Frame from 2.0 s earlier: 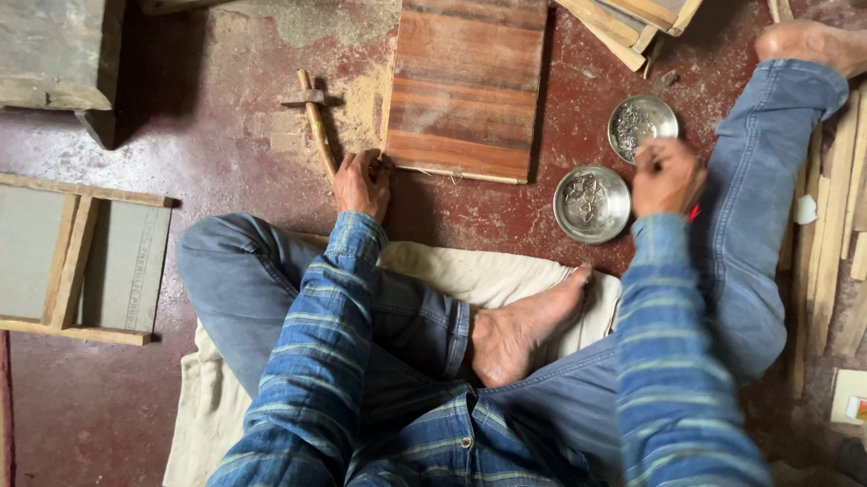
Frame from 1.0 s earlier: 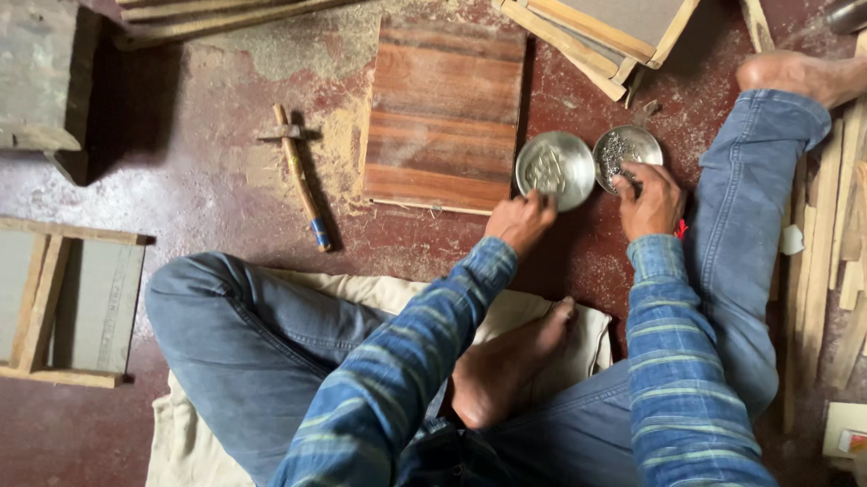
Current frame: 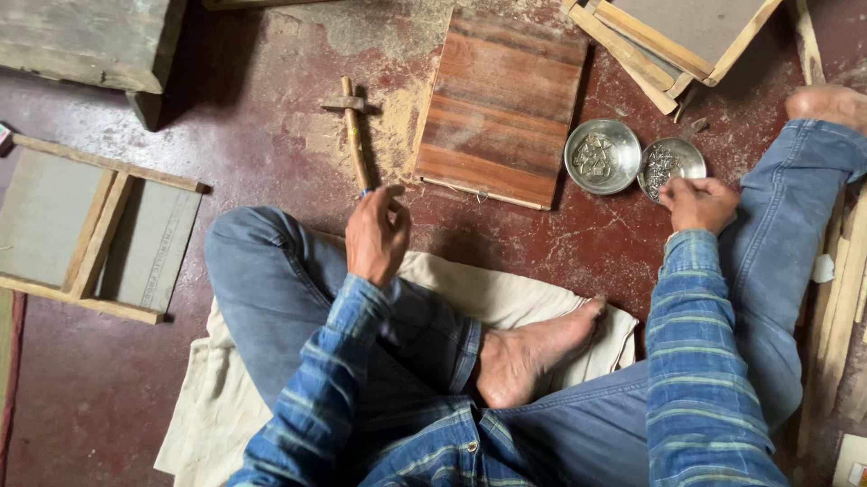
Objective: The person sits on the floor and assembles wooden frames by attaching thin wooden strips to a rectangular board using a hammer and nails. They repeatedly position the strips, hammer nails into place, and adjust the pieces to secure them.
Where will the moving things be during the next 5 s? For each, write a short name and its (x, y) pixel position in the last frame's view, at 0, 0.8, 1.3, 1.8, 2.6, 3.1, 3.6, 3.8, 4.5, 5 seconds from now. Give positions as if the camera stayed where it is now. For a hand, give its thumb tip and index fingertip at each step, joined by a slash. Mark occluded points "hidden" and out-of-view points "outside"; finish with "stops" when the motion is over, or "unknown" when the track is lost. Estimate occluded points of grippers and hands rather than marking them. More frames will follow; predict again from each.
wooden-handled hammer: (356, 142) (356, 142) (356, 142) (356, 142) (365, 134) (434, 189) (434, 191) (436, 191) (412, 177) (402, 176)
left hand: (399, 212)/(399, 191) (391, 194)/(371, 178) (413, 186)/(402, 178) (406, 179)/(397, 177) (378, 170)/(370, 167) (434, 230)/(416, 208) (435, 230)/(415, 203) (433, 232)/(417, 208) (419, 226)/(392, 193) (412, 221)/(383, 188)
right hand: (675, 178)/(679, 180) (537, 180)/(532, 180) (470, 159)/(472, 147) (477, 173)/(481, 168) (439, 172)/(449, 173) (458, 175)/(465, 178) (451, 180)/(462, 182) (456, 183)/(464, 180) (470, 183)/(482, 173) (467, 180)/(471, 172)

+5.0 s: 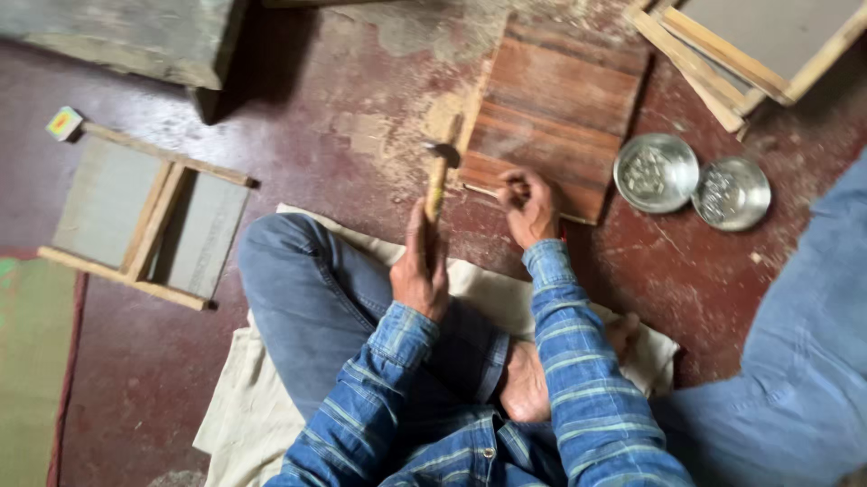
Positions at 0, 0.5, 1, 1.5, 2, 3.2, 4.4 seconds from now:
wooden-handled hammer: (435, 189) (407, 190) (406, 196) (406, 196) (406, 196) (409, 190) (469, 204)
left hand: (442, 236)/(415, 201) (431, 232)/(408, 206) (479, 221)/(472, 207) (470, 215)/(468, 204) (479, 199)/(460, 182) (423, 215)/(399, 207) (463, 255)/(459, 205)
right hand: (501, 191)/(506, 183) (498, 199)/(503, 196) (495, 200)/(499, 195) (492, 197)/(497, 192) (488, 196)/(488, 192) (481, 187)/(490, 190) (489, 200)/(500, 194)

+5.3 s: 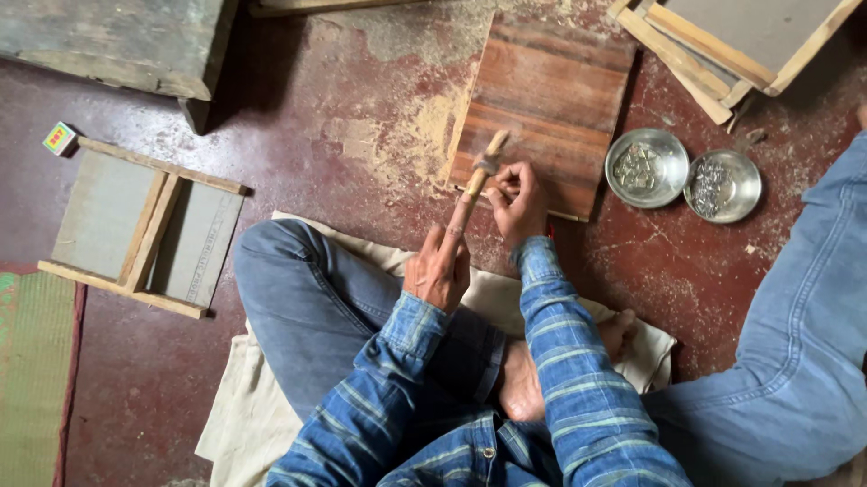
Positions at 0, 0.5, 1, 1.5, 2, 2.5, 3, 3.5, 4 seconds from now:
wooden-handled hammer: (469, 198) (469, 195) (461, 204) (446, 210) (437, 214) (426, 203) (420, 205) (408, 203) (396, 199)
left hand: (460, 248)/(456, 208) (456, 249)/(454, 213) (461, 248)/(455, 206) (444, 251)/(437, 203) (438, 242)/(431, 202) (438, 241)/(411, 196) (432, 239)/(408, 194) (423, 230)/(397, 196) (416, 220)/(387, 192)
right hand: (494, 189)/(506, 179) (495, 191)/(508, 181) (495, 193)/(509, 183) (493, 193)/(506, 182) (494, 199)/(508, 189) (715, 190)/(729, 184) (723, 196)/(728, 196) (695, 215)/(693, 213) (582, 223)/(602, 208)

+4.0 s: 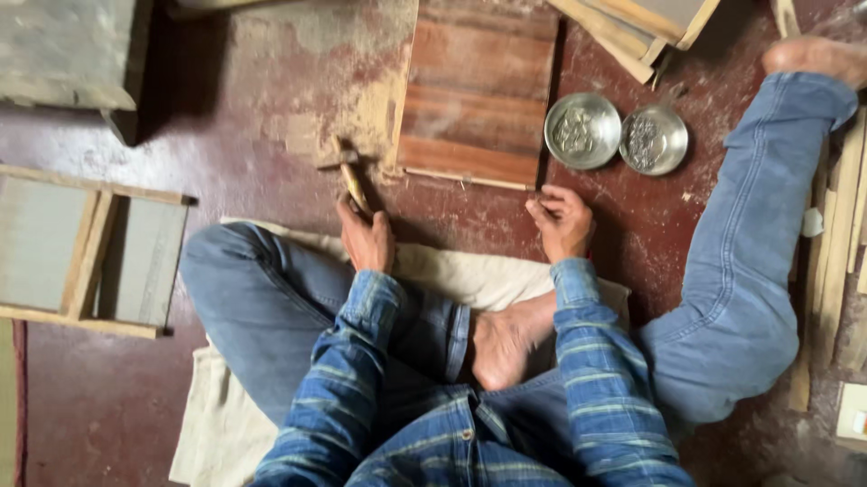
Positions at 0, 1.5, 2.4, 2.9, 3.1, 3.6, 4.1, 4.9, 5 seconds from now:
wooden-handled hammer: (356, 193) (374, 202) (374, 202) (376, 198) (379, 203) (501, 205) (504, 205) (491, 187) (497, 193)
left hand: (377, 212)/(347, 188) (445, 192)/(438, 175) (483, 218)/(497, 178) (405, 230)/(366, 210) (403, 227)/(386, 221) (494, 247)/(480, 215) (498, 247)/(484, 215) (487, 238)/(472, 208) (487, 242)/(471, 206)
right hand: (533, 200)/(549, 185) (546, 201)/(556, 194) (518, 186)/(523, 185) (516, 188)/(522, 188) (515, 190)/(524, 188) (516, 197)/(526, 190) (519, 194)/(527, 190) stops

